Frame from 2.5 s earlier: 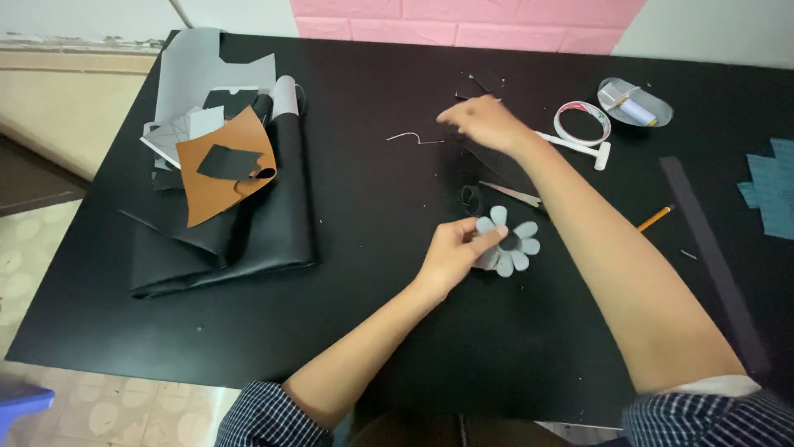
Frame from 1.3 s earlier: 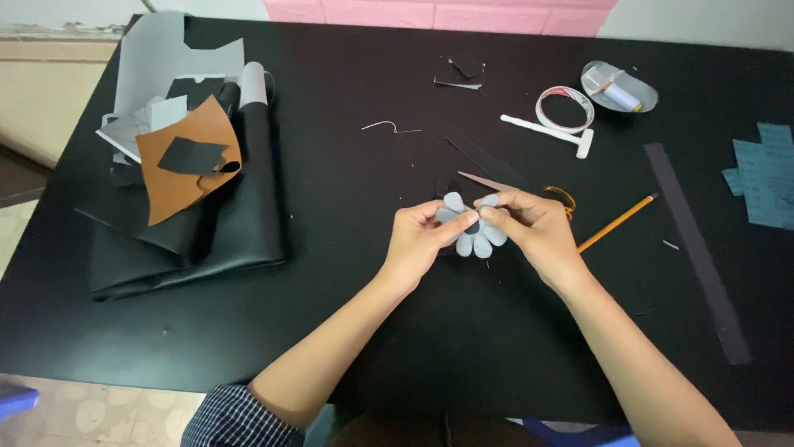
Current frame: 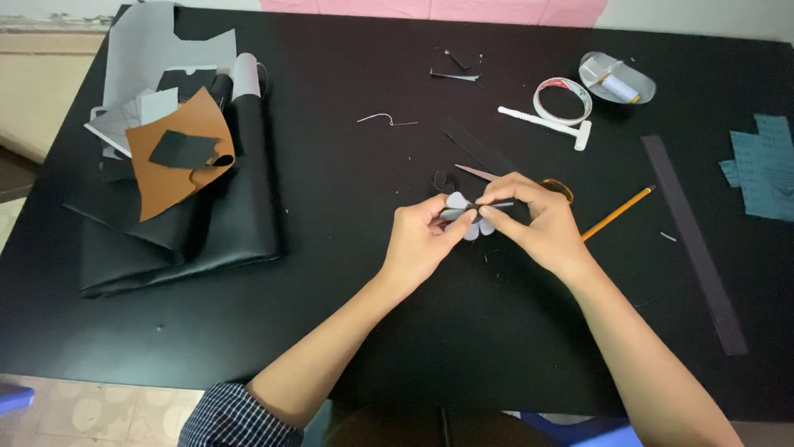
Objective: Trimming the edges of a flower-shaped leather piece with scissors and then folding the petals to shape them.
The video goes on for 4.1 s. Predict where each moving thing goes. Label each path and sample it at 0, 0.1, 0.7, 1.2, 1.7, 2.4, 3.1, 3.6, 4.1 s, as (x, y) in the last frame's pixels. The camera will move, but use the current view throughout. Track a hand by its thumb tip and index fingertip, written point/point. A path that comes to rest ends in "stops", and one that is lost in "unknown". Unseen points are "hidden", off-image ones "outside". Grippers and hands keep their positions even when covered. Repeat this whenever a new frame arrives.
left hand: (473, 217)/(468, 204) (470, 220)/(466, 209) (469, 202)/(468, 204) (467, 204)/(472, 201) (466, 201)/(465, 201) (471, 214)/(476, 207) (463, 210)/(469, 191) (466, 211)/(473, 196) (467, 215)/(474, 198)
right hand: (485, 211)/(479, 204) (485, 212)/(481, 207) (482, 212)/(482, 199) (487, 206)/(480, 205) (507, 177)/(485, 180) (477, 222)/(477, 213) (497, 185)/(482, 199) (477, 211)/(476, 207) (474, 211)/(474, 206)

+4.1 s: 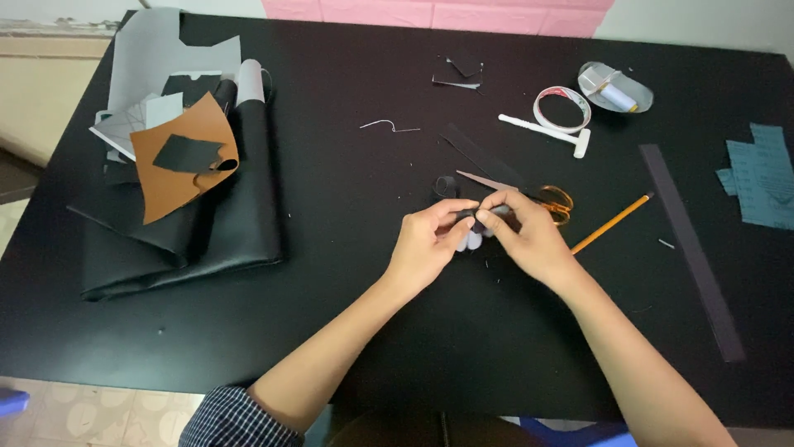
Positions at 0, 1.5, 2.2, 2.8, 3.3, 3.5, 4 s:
left hand: (469, 221)/(476, 204) (475, 236)/(488, 212) (469, 218)/(469, 211) (487, 229)/(476, 215) (470, 212)/(468, 203) (474, 215)/(472, 206) (466, 216)/(463, 206)
right hand: (476, 216)/(475, 211) (479, 229)/(484, 221) (483, 224)/(480, 214) (489, 223)/(486, 220) (508, 202)/(489, 205) (493, 223)/(486, 215) (485, 221)/(484, 212)

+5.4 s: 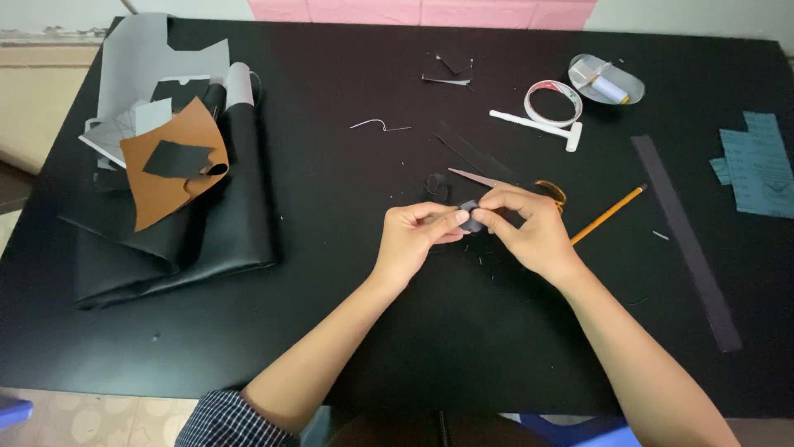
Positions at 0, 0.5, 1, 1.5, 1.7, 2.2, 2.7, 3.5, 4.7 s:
flower-shaped leather piece, black with gray backing: (470, 216) (469, 191) (462, 209) (459, 221) (460, 221) (520, 185) (473, 206) (467, 196) (458, 202)
left hand: (466, 215)/(464, 207) (448, 191)/(462, 190) (459, 217)/(458, 211) (460, 222)/(461, 208) (457, 210)/(467, 199) (464, 218)/(472, 182) (474, 225)/(461, 185) (470, 215)/(458, 169) (444, 189)/(470, 200)
right hand: (476, 213)/(471, 215) (497, 187)/(480, 183) (488, 197)/(475, 186) (472, 211)/(464, 193) (472, 207)/(461, 194) (510, 197)/(514, 191) (485, 204)/(479, 188) (468, 214)/(474, 184) (481, 192)/(478, 180)

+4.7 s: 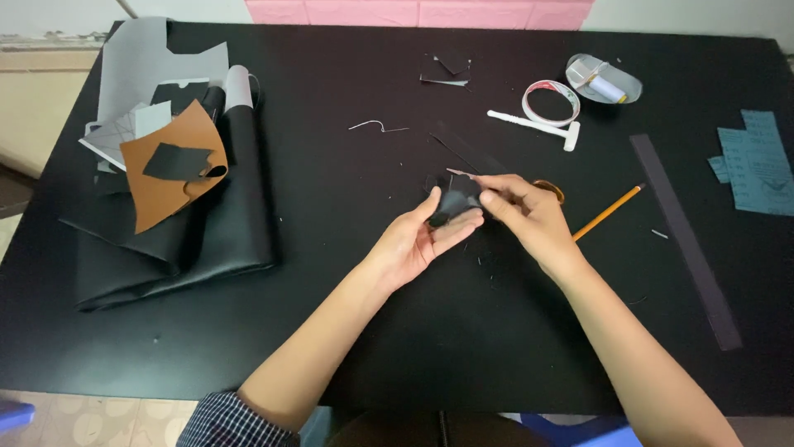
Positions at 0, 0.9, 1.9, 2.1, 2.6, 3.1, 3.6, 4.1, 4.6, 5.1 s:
flower-shaped leather piece, black with gray backing: (455, 202) (454, 200) (461, 217) (456, 205) (460, 223) (461, 215) (460, 198) (460, 205) (468, 216) (454, 199)
left hand: (441, 190)/(467, 200) (451, 205)/(449, 190) (452, 197)/(467, 195) (442, 190)/(458, 185) (466, 222)/(467, 207) (443, 202)/(455, 189) (454, 202)/(456, 189) (459, 213)/(450, 198) (466, 214)/(463, 203) (428, 182)/(476, 223)
right hand: (478, 192)/(475, 180) (488, 197)/(477, 194) (527, 174)/(497, 195) (513, 185)/(489, 178) (481, 202)/(479, 193) (498, 188)/(490, 169) (488, 194)/(485, 188) (482, 201)/(477, 201) (474, 201)/(474, 202) (475, 204)/(474, 194)

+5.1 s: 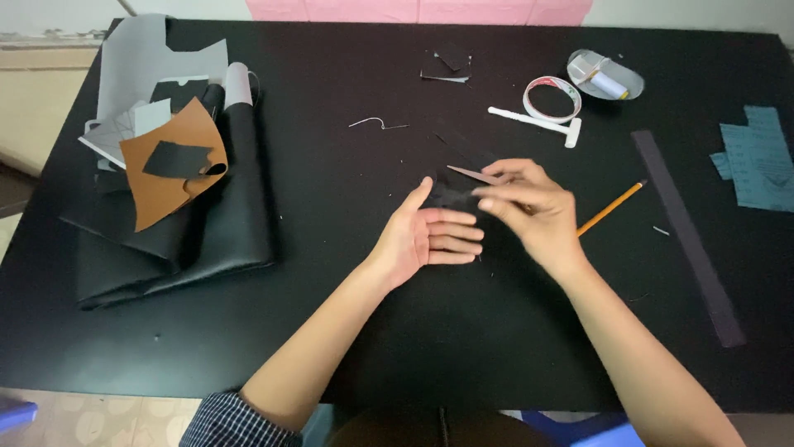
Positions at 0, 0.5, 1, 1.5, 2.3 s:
flower-shaped leather piece, black with gray backing: (454, 196) (450, 212) (368, 174) (384, 191) (384, 193)
left hand: (428, 179)/(477, 220) (448, 205)/(444, 182) (353, 161)/(348, 148) (371, 175)/(368, 164) (382, 175)/(380, 155)
right hand: (475, 201)/(475, 191) (493, 186)/(484, 186) (565, 166)/(535, 175) (568, 174)/(544, 149) (439, 202)/(444, 171)

